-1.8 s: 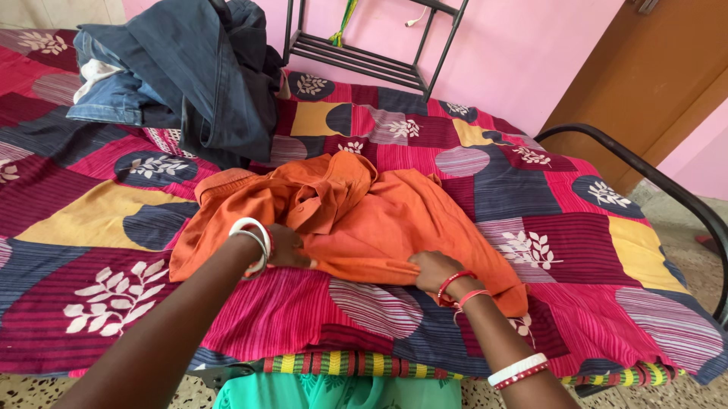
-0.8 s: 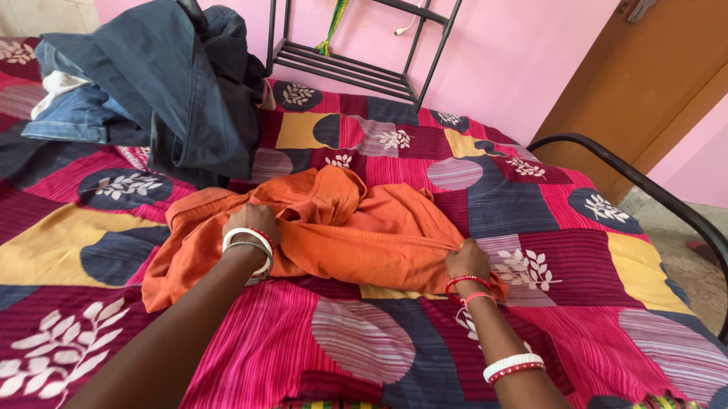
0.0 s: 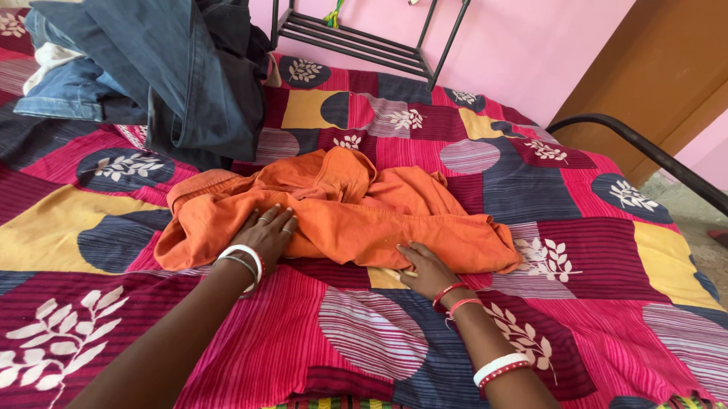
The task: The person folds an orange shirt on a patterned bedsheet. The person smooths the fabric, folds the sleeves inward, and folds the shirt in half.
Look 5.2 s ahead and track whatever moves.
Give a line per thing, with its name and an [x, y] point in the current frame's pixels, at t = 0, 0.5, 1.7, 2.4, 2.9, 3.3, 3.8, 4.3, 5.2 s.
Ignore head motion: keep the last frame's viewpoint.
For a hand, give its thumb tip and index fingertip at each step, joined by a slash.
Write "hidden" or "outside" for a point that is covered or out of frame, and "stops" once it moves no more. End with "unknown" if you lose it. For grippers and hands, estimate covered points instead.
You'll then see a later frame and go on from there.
orange shirt: [339, 220] [334, 217] [323, 247] [325, 245] [322, 248] [321, 248] [337, 255] [344, 252] [341, 247]
left hand: [276, 248]/[293, 216] [289, 251]/[286, 215] [374, 298]/[372, 283] [384, 295]/[376, 273] [384, 316]/[380, 279] [388, 307]/[379, 287] [309, 288]/[306, 261] [305, 292]/[300, 266] [299, 279]/[290, 250]
right hand: [403, 275]/[402, 245] [423, 260]/[403, 242] [476, 288]/[475, 277] [515, 277]/[515, 263] [511, 290]/[510, 270] [483, 305]/[492, 279] [376, 285]/[373, 277] [307, 240]/[318, 233] [312, 246]/[315, 238]

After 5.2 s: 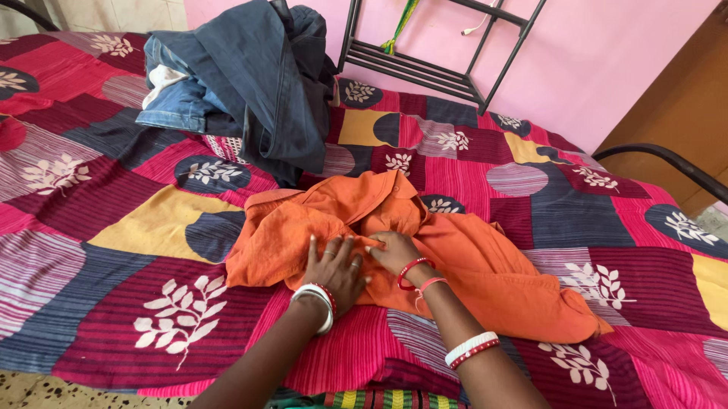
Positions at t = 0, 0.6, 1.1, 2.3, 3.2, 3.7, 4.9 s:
left hand: [368, 278]/[358, 251] [296, 228]/[282, 223] [283, 230]/[261, 218] [269, 215]/[262, 219] [303, 190]/[305, 193] [300, 198]/[300, 199] [267, 224]/[269, 217]
right hand: [370, 250]/[372, 242] [398, 253]/[402, 249] [380, 290]/[387, 281] [362, 254]/[374, 253] [355, 213]/[360, 237] [373, 209]/[375, 208] [362, 231]/[364, 223]

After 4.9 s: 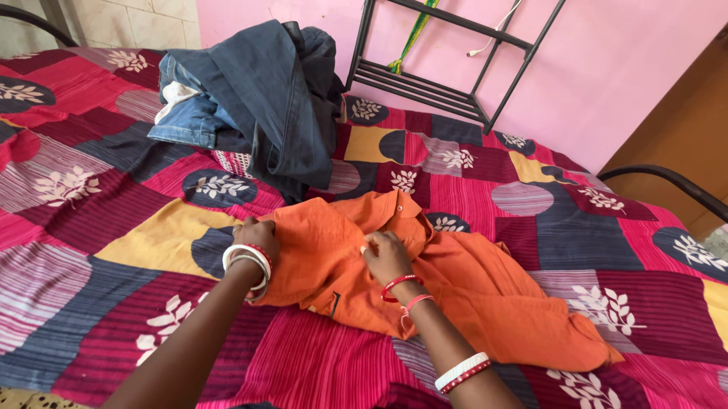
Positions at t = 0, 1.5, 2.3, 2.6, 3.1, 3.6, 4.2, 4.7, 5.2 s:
orange shirt: [414, 277] [386, 264] [397, 260] [394, 266] [390, 260] [387, 257] [390, 264] stops
left hand: [270, 239]/[272, 232] [259, 208]/[254, 190] [294, 211]/[291, 197] [355, 266]/[353, 250] [371, 312]/[385, 278] [351, 296]/[392, 280] [378, 296]/[386, 277] [351, 273]/[356, 264] [352, 276]/[355, 257]
right hand: [365, 248]/[367, 239] [345, 202]/[342, 189] [371, 253]/[369, 243] [411, 283]/[408, 257] [476, 342]/[455, 311] [525, 309]/[510, 298] [512, 319]/[499, 311] [503, 310]/[500, 297] [503, 308]/[505, 306]

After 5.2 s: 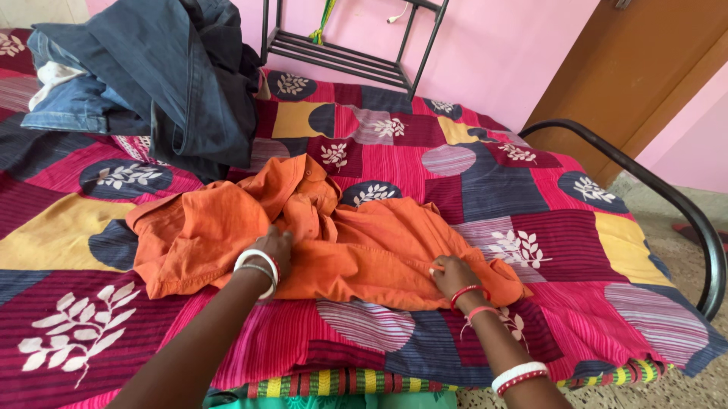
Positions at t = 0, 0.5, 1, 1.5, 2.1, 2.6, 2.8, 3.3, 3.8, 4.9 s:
orange shirt: [321, 243] [322, 237] [324, 239] [322, 238] [319, 249] [312, 263] [311, 262] [309, 260] [309, 259] [315, 257]
left hand: [282, 255]/[285, 237] [297, 250]/[293, 228] [313, 300]/[322, 271] [320, 288]/[314, 276] [339, 238]/[340, 230] [337, 235]/[339, 224] [340, 235]/[339, 228] [339, 234]/[338, 223] [337, 240]/[339, 221] [356, 223]/[353, 217]
right hand: [432, 269]/[435, 267] [434, 267]/[438, 246] [424, 300]/[406, 286] [430, 297]/[410, 291] [409, 235]/[410, 232] [436, 225]/[432, 217] [429, 234]/[432, 231] [428, 229]/[435, 231] [463, 228]/[466, 230] [491, 199]/[493, 198]

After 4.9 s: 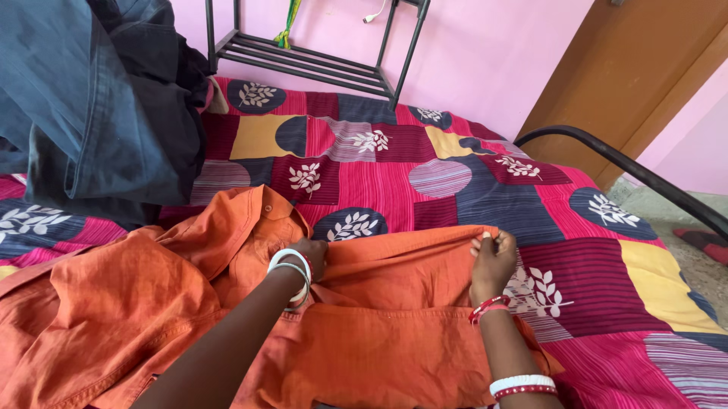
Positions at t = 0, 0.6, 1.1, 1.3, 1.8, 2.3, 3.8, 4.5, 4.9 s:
orange shirt: [273, 312] [264, 312] [261, 309] [260, 307] [266, 304] [268, 304] [291, 299] stops
left hand: [326, 264]/[322, 255] [322, 240]/[320, 236] [328, 248]/[314, 228] [338, 267]/[321, 230] [379, 307]/[375, 282] [375, 344]/[367, 317] [280, 347]/[271, 315] [281, 345]/[269, 309] [265, 337]/[253, 302]
right hand: [486, 232]/[488, 231] [491, 234]/[494, 235] [461, 233]/[474, 226] [448, 254]/[458, 238] [479, 290]/[487, 294] [475, 318]/[475, 314] [306, 294]/[304, 291] [291, 213]/[312, 194] [281, 316]/[282, 303]

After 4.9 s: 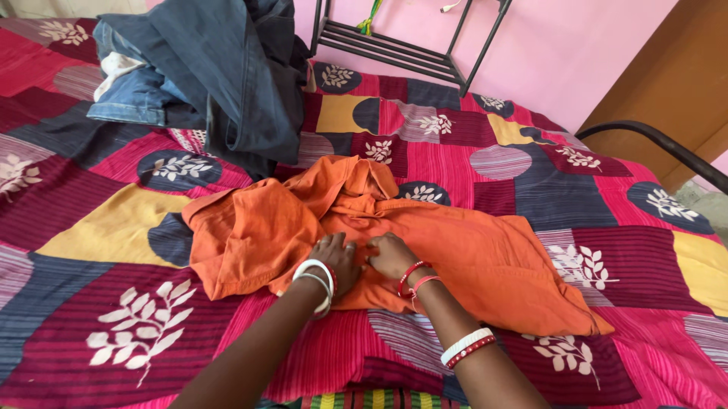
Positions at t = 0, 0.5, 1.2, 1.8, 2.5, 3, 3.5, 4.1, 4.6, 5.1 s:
left hand: [362, 268]/[350, 243] [335, 311]/[325, 286] [355, 308]/[368, 285] [301, 233]/[301, 200] [322, 205]/[322, 202] [316, 204]/[300, 205] [313, 202]/[316, 203] [321, 186]/[327, 180] [299, 195]/[298, 188] [295, 219]/[289, 201]
right hand: [366, 259]/[366, 250] [360, 294]/[360, 275] [452, 310]/[417, 296] [357, 266]/[343, 250] [339, 213]/[336, 230] [350, 210]/[344, 199] [369, 214]/[356, 218] [365, 185]/[348, 189] [352, 202]/[360, 160] [363, 199]/[377, 175]

